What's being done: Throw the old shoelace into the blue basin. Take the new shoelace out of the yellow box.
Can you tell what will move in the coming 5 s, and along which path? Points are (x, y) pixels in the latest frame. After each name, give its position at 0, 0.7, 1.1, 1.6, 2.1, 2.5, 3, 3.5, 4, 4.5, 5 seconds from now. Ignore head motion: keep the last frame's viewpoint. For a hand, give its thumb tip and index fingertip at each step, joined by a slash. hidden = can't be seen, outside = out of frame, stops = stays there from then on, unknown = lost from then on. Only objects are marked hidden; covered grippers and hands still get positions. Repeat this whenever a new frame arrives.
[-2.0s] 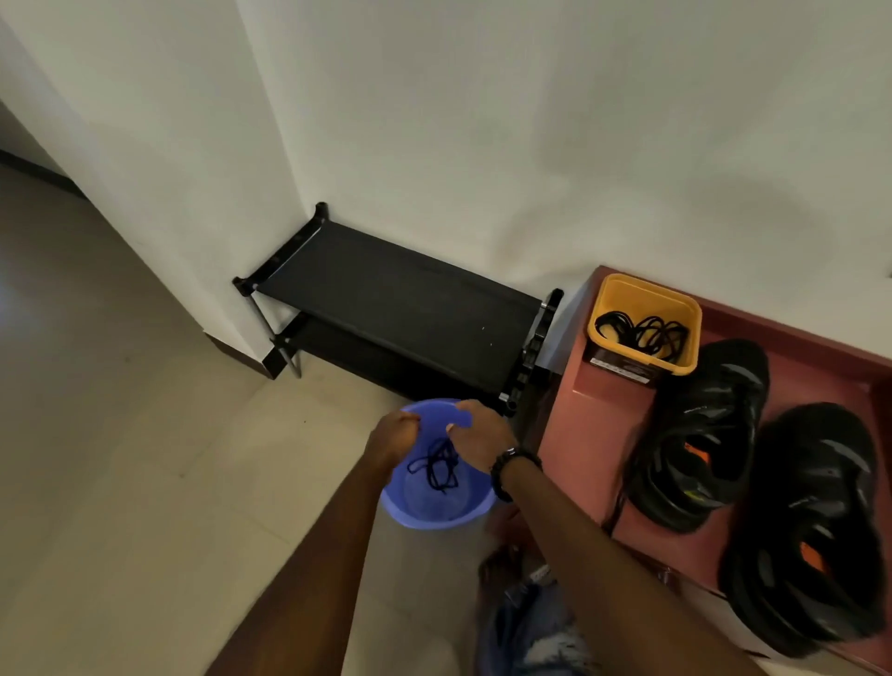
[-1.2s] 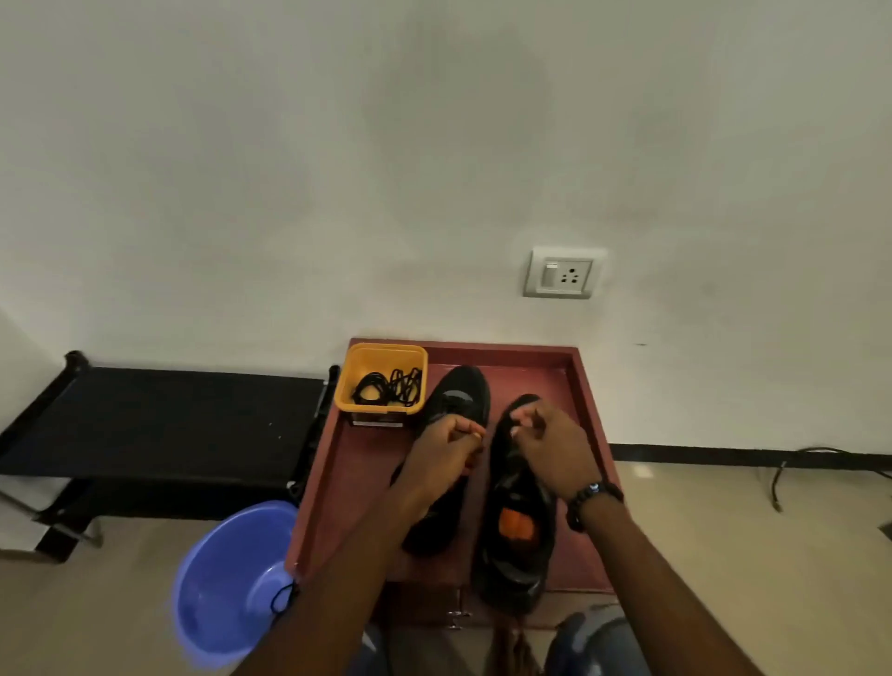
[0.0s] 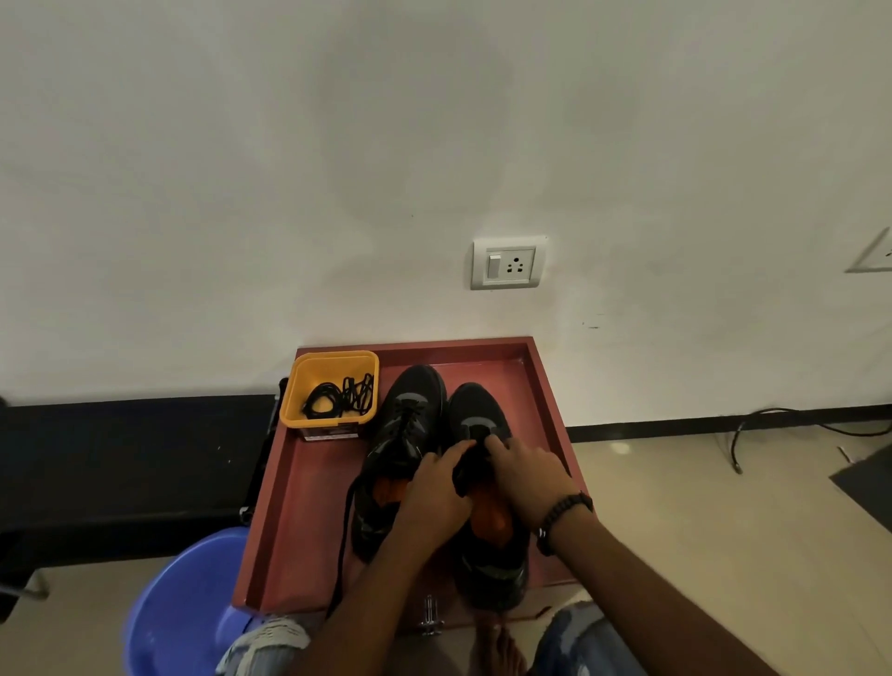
new black shoelace: (357, 394) (357, 394) (357, 394) (357, 394) (357, 394) (346, 397) (352, 401) (355, 394) (368, 289) (398, 290) (414, 307)
black shoe with orange insole: (484, 495) (503, 509) (498, 498) stops
left hand: (468, 490)/(471, 434) (481, 465)/(489, 432) (461, 467)/(481, 435) (483, 482)/(479, 435) (360, 416)/(364, 404) (315, 407)/(318, 395) (314, 417)/(317, 401) (313, 415)/(317, 401) (355, 277)/(368, 287) (314, 241)/(326, 288) (394, 279)/(361, 251)
right hand: (484, 470)/(482, 441) (513, 410)/(525, 406) (534, 473)/(518, 445) (512, 479)/(499, 434) (396, 413)/(391, 401) (351, 387)/(348, 379) (363, 410)/(365, 390) (341, 390)/(358, 379) (371, 241)/(364, 279) (541, 274)/(517, 292) (440, 292)/(428, 316)

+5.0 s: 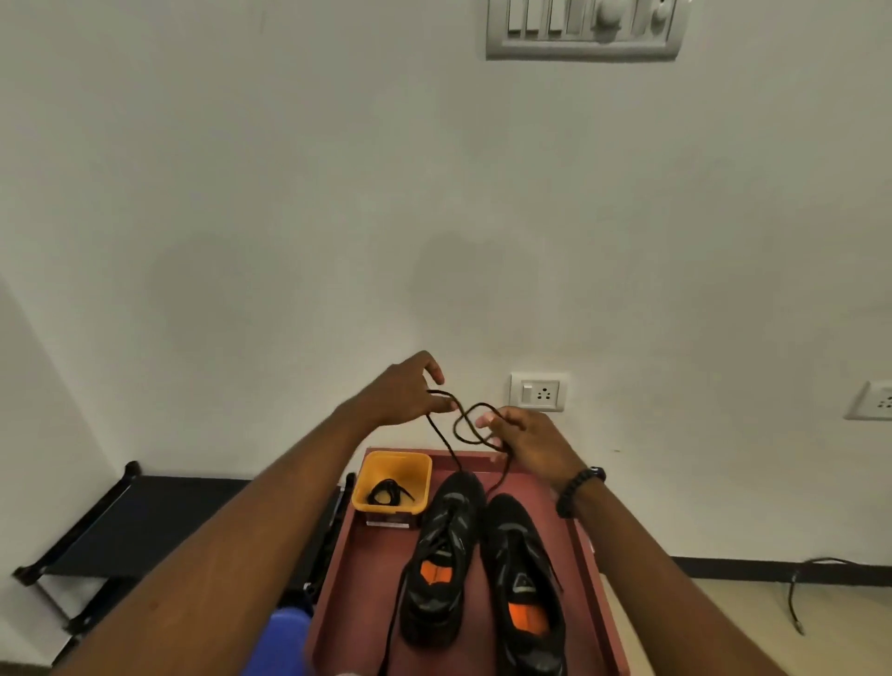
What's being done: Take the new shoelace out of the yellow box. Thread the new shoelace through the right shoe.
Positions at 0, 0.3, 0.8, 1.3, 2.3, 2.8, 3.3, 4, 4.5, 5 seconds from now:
new black shoelace: (468, 421) (450, 445) (464, 392) (455, 454) (548, 534) (550, 548) (562, 588) (569, 661) stops
black shoe with orange insole: (442, 557) (442, 557) (442, 557) (442, 557) (442, 557) (442, 557) (442, 557) (448, 564) (445, 589) (445, 589)
yellow plastic box: (392, 485) (392, 485) (392, 485) (392, 485) (392, 485) (392, 485) (392, 485) (392, 485) (396, 490) (409, 475)
left hand: (458, 403)/(439, 385) (396, 381)/(386, 388) (422, 383)/(417, 407) (450, 442)/(445, 461) (518, 487)/(504, 512) (535, 540)/(519, 547) (527, 550)/(537, 550) (471, 580)/(461, 540) (440, 535)/(412, 520) (428, 499)/(413, 501)
right hand: (486, 413)/(477, 428) (536, 429)/(544, 429) (514, 397)/(497, 417) (460, 467)/(465, 431) (548, 479)/(548, 494) (555, 518)/(551, 525) (554, 541)/(552, 547) (530, 558)/(527, 536) (529, 563)/(528, 535) (520, 551)/(521, 526)

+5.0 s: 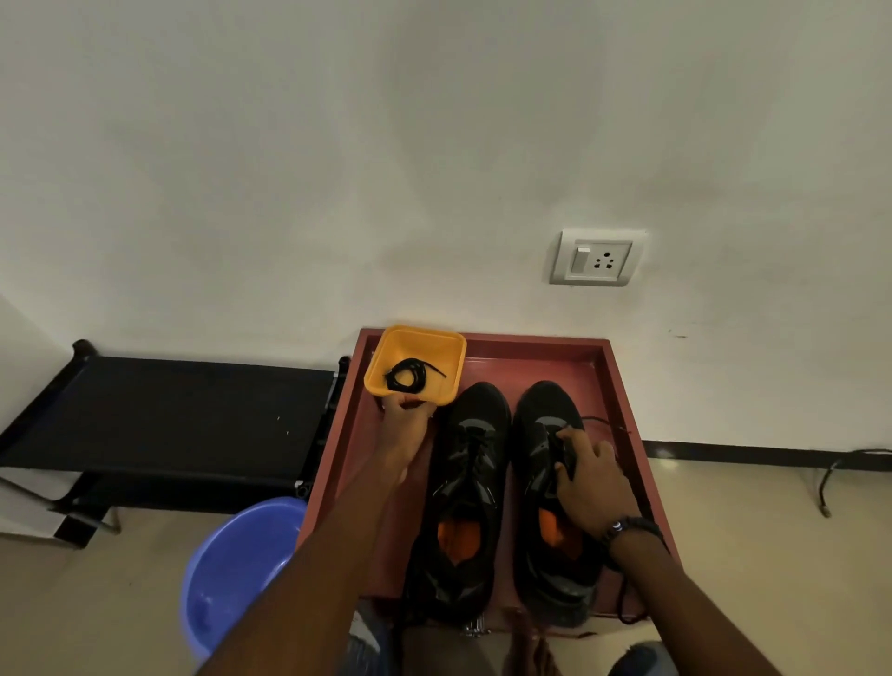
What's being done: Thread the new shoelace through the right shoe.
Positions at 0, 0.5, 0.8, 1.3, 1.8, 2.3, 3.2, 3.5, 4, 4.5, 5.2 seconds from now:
new black shoelace: (623, 597) (623, 597) (623, 597) (619, 570) (607, 563) (610, 564) (644, 581) (655, 580) (625, 590) (611, 608) (613, 590)
black shoe with orange insole: (553, 502) (550, 503) (551, 517) (569, 531) (568, 540) (578, 555) (578, 555) (578, 555) (575, 547) (570, 539) (569, 536)
black shoe with orange insole: (463, 502) (464, 507) (474, 524) (501, 524) stops
left hand: (442, 399)/(421, 397) (449, 514)/(445, 451) (489, 496)/(496, 453) (589, 504)/(562, 488) (598, 566)/(575, 521) (572, 446)/(554, 427) (547, 367)/(537, 366) (629, 438)/(636, 447) (559, 492)/(566, 490) (567, 506)/(563, 487) (563, 496)/(568, 481)
right hand: (560, 463)/(560, 432) (560, 469)/(566, 430) (563, 493)/(565, 449) (634, 488)/(618, 481) (628, 507)/(623, 498) (610, 495)/(602, 485) (587, 415)/(582, 394) (626, 389)/(600, 384) (615, 499)/(594, 489) (591, 501)/(586, 506) (580, 495)/(583, 498)

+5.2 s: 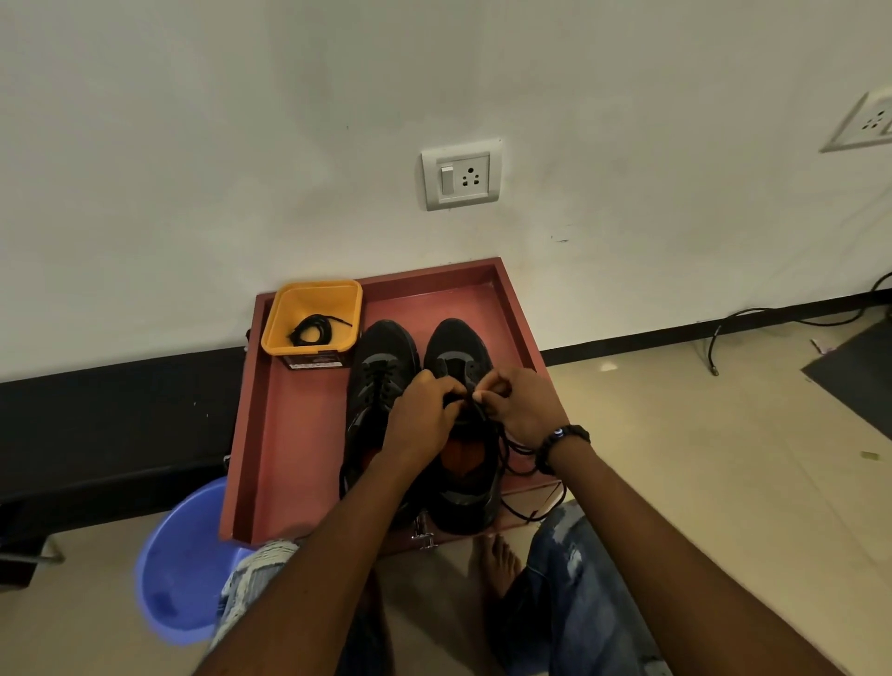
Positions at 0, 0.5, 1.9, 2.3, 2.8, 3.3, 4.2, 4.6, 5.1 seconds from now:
new black shoelace: (516, 463) (516, 461) (524, 457) (500, 450) (510, 446) (508, 464) (527, 426) (528, 426) (509, 466)
black shoe with orange insole: (461, 425) (460, 426) (473, 435) (449, 443) (454, 430) stops
left hand: (461, 397)/(466, 384) (460, 394)/(464, 392) (450, 400)/(435, 366) (430, 401)/(425, 377) (439, 385)/(424, 377) (416, 384)/(415, 366) (408, 390)/(418, 370) (425, 388)/(419, 370) (429, 385)/(420, 360)
right hand: (476, 393)/(479, 395) (464, 401)/(474, 390) (424, 339)/(420, 345) (395, 308)/(384, 310) (434, 350)/(444, 366) (441, 368)/(437, 376) stops

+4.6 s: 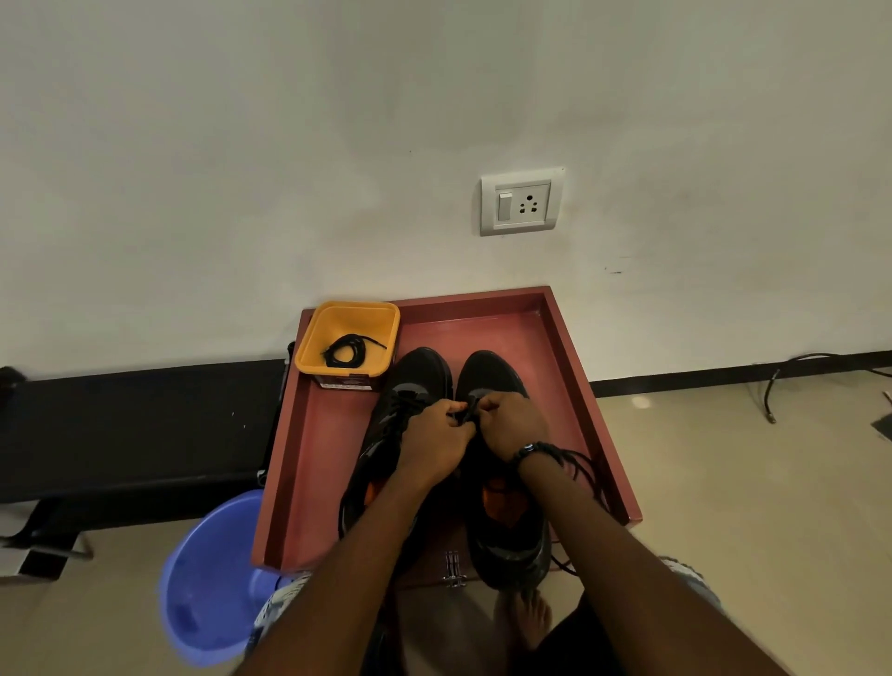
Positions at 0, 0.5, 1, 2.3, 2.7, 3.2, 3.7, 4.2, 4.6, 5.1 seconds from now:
new black shoelace: (580, 471) (558, 514) (577, 469) (576, 476) (551, 508) (554, 502) (550, 491) (553, 490) (374, 354) (300, 333)
left hand: (470, 421)/(464, 401) (475, 418)/(466, 390) (475, 425)/(470, 392) (452, 384)/(461, 386) (318, 321)/(317, 306) (481, 420)/(476, 425) (492, 433)/(456, 404) (435, 363)/(455, 380) (405, 340)/(428, 377) (341, 317)/(370, 356)
right hand: (484, 405)/(474, 418) (482, 404)/(477, 413) (479, 402)/(470, 406) (481, 408)/(490, 403) (482, 408)/(489, 403) (468, 394)/(472, 390) (414, 373)/(424, 376) (448, 368)/(445, 360) (457, 418)/(456, 385) (461, 419)/(462, 388)

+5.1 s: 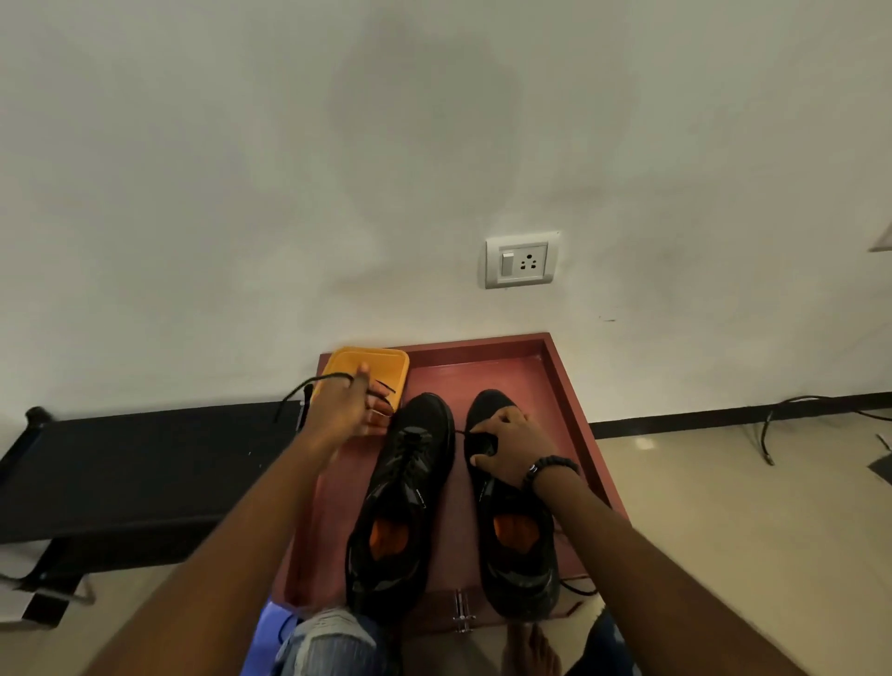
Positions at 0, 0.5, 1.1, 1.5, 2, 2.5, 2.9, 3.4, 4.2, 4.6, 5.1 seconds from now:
new black shoelace: (328, 378) (458, 433) (467, 446) (461, 436) (400, 388) (525, 491) (527, 439) (522, 422) (455, 435) (383, 424) (374, 444)
left hand: (364, 363)/(389, 398) (377, 423)/(370, 448) (468, 447)/(460, 445) (451, 428)/(456, 437) (381, 385)/(395, 377) (455, 441)/(439, 403) (514, 490)/(504, 462) (504, 477)/(512, 460) (449, 430)/(453, 440) (377, 405)/(385, 417) (473, 457)/(475, 437)
right hand: (471, 458)/(471, 428) (516, 427)/(508, 418) (534, 491)/(532, 489) (483, 481)/(484, 444) (489, 484)/(493, 451) (526, 484)/(527, 490) (544, 405)/(538, 403) (547, 346)/(532, 347) (474, 472)/(470, 433) (474, 472)/(470, 433) (483, 476)/(477, 433)

